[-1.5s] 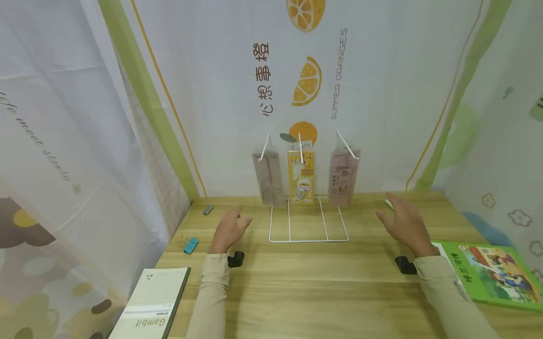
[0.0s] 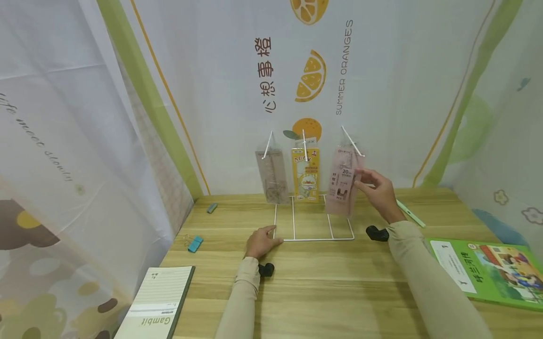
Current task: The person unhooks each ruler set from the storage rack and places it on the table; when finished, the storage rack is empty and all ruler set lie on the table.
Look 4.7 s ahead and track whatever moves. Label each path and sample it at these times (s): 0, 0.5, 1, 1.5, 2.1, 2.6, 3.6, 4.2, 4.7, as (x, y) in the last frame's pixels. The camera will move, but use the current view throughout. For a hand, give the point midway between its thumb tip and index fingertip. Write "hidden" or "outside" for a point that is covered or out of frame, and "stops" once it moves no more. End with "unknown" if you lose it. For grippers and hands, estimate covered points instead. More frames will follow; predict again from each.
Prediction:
pink ruler set with label: (343, 183) (349, 194) (358, 204) (371, 218) (388, 283) stops
right hand: (356, 176) (363, 182) (372, 189) (384, 201) (390, 259) (388, 264) (389, 260) (378, 208) (361, 160)

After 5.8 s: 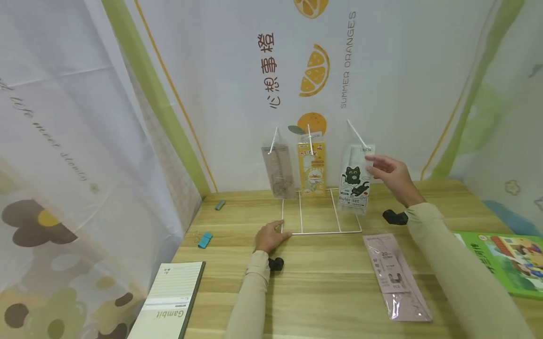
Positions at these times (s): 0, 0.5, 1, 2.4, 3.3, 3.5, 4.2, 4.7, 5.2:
white ruler set with black cats: (356, 178) (369, 193) (372, 196) (362, 280) stops
yellow ruler set: (312, 169) (312, 169) (312, 169) (312, 169) (312, 169) (312, 169) (311, 170) (314, 179) (318, 193)
right hand: (368, 163) (379, 175) (385, 177) (361, 258) (354, 212) (340, 188) (315, 161) (318, 165) (322, 178)

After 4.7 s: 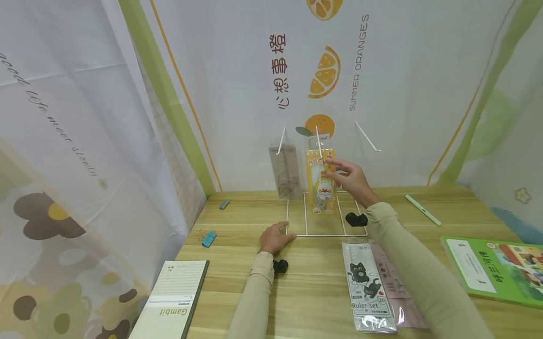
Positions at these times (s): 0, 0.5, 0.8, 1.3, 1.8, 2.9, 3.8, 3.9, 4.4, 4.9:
yellow ruler set: (322, 181) (326, 196) (325, 203) (328, 223) (330, 273) (331, 280) (333, 284) stops
white ruler set with black cats: (319, 142) (319, 142) (319, 142) (319, 142) (319, 142) (319, 142) (319, 142) (319, 142) (312, 162) (319, 162)
right hand: (326, 167) (330, 180) (331, 185) (333, 203) (332, 248) (334, 261) (340, 182) (335, 174) (322, 150) (320, 151)

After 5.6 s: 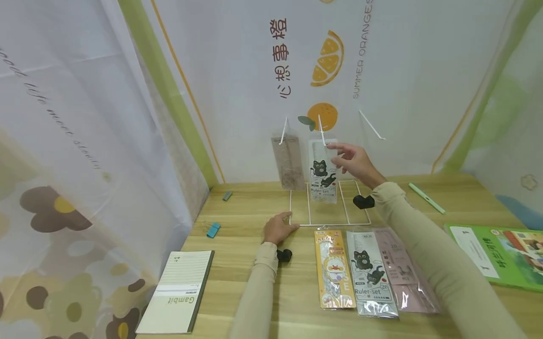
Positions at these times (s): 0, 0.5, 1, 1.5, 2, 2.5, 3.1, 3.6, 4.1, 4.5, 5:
white ruler set with black cats: (323, 170) (328, 184) (327, 191) (321, 249) (306, 270) (300, 269) stops
left hand: (296, 220) (295, 220) (295, 220) (294, 219) (294, 219) (293, 218) (294, 219) (293, 219) (286, 193) (278, 160) (287, 159)
right hand: (331, 152) (334, 166) (337, 170) (324, 219) (311, 243) (309, 245) (370, 217) (368, 221) stops

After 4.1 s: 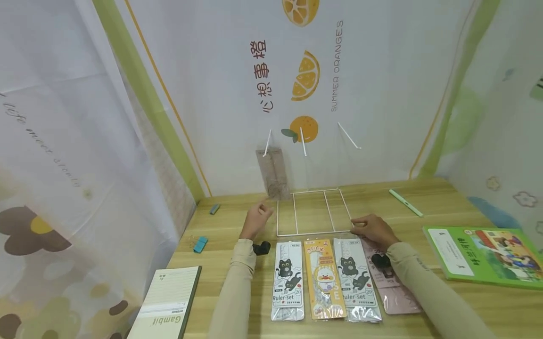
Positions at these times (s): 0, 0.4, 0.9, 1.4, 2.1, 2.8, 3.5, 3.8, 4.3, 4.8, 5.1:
translucent grey-pink ruler set: (273, 173) (273, 173) (277, 172) (279, 184) (271, 200) (262, 255) (257, 277) stops
left hand: (272, 203) (263, 170) (271, 169) (268, 173) (262, 182) (259, 232) (259, 257) (260, 259) (260, 246) (264, 209) (264, 190)

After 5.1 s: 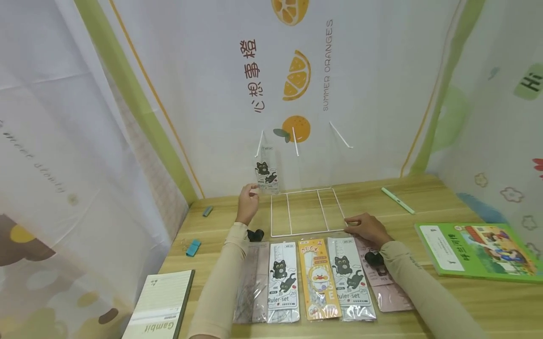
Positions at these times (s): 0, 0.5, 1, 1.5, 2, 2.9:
white ruler set with black cats: (266, 170) (270, 171) (280, 171) (285, 182) (281, 197) (208, 216)
left hand: (257, 191) (258, 164) (262, 160) (259, 164) (256, 173) (233, 191)

